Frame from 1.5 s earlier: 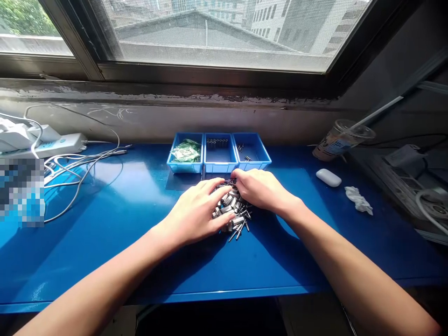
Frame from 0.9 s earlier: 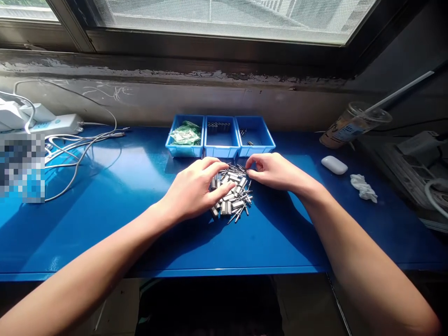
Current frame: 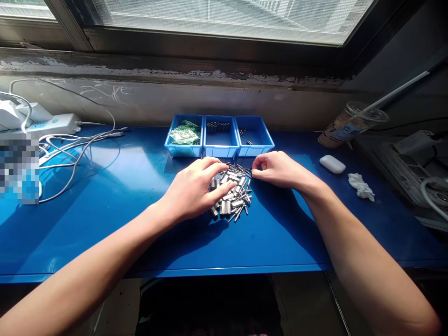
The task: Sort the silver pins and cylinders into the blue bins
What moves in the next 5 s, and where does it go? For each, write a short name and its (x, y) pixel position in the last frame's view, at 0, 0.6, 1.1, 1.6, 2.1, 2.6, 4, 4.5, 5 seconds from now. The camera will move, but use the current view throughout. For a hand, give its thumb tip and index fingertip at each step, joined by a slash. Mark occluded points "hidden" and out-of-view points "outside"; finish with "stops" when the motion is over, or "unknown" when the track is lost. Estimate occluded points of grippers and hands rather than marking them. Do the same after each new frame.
thin silver pin: hidden (256, 172) (256, 157) (276, 133) (264, 138) hidden hidden hidden hidden
right hand: (255, 172)/(254, 175) (259, 173)/(261, 173) (257, 156)/(260, 143) (281, 127)/(282, 136) (268, 135)/(271, 142) (257, 146)/(255, 145) (255, 142)/(257, 144) (263, 171)/(250, 165) (258, 183)/(248, 180)

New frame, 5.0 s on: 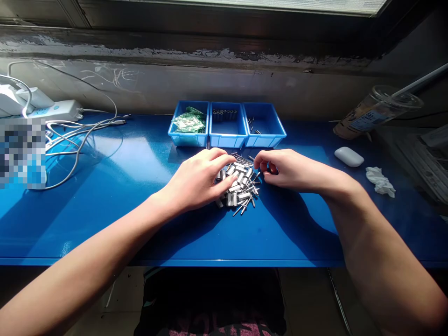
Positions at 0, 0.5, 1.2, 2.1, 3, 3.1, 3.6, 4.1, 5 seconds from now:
right hand: (266, 175)/(256, 171) (263, 172)/(251, 167) (259, 163)/(252, 160) (263, 166)/(257, 167) (256, 153)/(260, 156) (252, 161)/(258, 164) (253, 164)/(254, 165) (254, 166)/(253, 165) (249, 170)/(249, 170)

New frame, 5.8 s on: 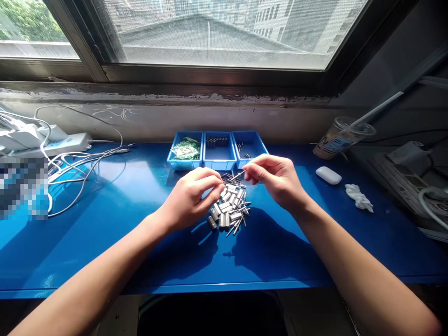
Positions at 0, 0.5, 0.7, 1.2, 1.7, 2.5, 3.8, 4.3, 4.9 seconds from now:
left hand: (223, 186)/(223, 192) (216, 183)/(215, 183) (213, 182)/(211, 181) (218, 185)/(214, 184) (219, 187)/(216, 185) (222, 191)/(218, 187) (226, 194)/(228, 184) (226, 196)/(227, 188) (224, 201)/(229, 191)
right hand: (245, 170)/(244, 172) (261, 151)/(261, 157) (242, 185)/(247, 187) (234, 196)/(244, 194) (237, 191)/(241, 189) (238, 190)/(232, 184) (226, 196)/(225, 184) (225, 199)/(222, 197) (225, 204)/(225, 203)

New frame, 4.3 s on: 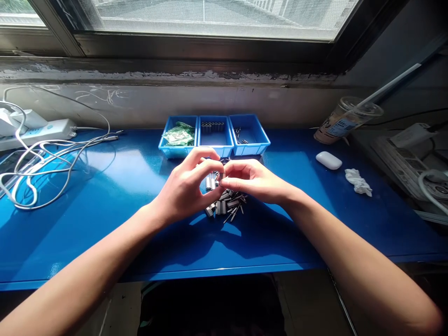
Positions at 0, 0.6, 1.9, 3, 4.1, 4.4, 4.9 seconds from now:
small silver cylinder: (222, 175) (222, 180) (224, 177) (224, 178) (225, 174) (232, 123) (215, 126)
left hand: (222, 184)/(223, 175) (220, 188)/(225, 177) (224, 186)/(228, 176) (224, 185)/(226, 179) (227, 187)/(227, 164) (217, 173)/(218, 173) (223, 183)/(226, 186)
right hand: (221, 186)/(218, 184) (221, 191)/(221, 190) (221, 185)/(219, 179) (221, 190)/(220, 181) (225, 182)/(223, 176) (230, 129)/(228, 124) (218, 131)/(215, 131)

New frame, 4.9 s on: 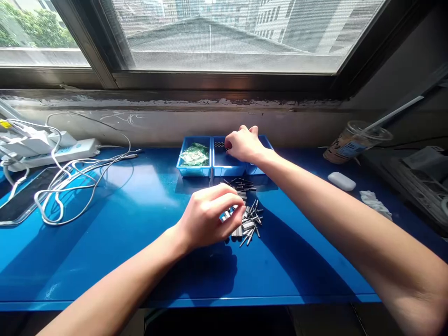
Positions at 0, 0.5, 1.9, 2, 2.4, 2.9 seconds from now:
white earbud case: (342, 181) (342, 181) (336, 180) (336, 180) (347, 173) (300, 221)
left hand: (243, 207)/(245, 209) (243, 208)/(245, 209) (242, 209)/(244, 211) (241, 209)/(243, 210) (234, 201)/(236, 202) (291, 238)/(296, 210)

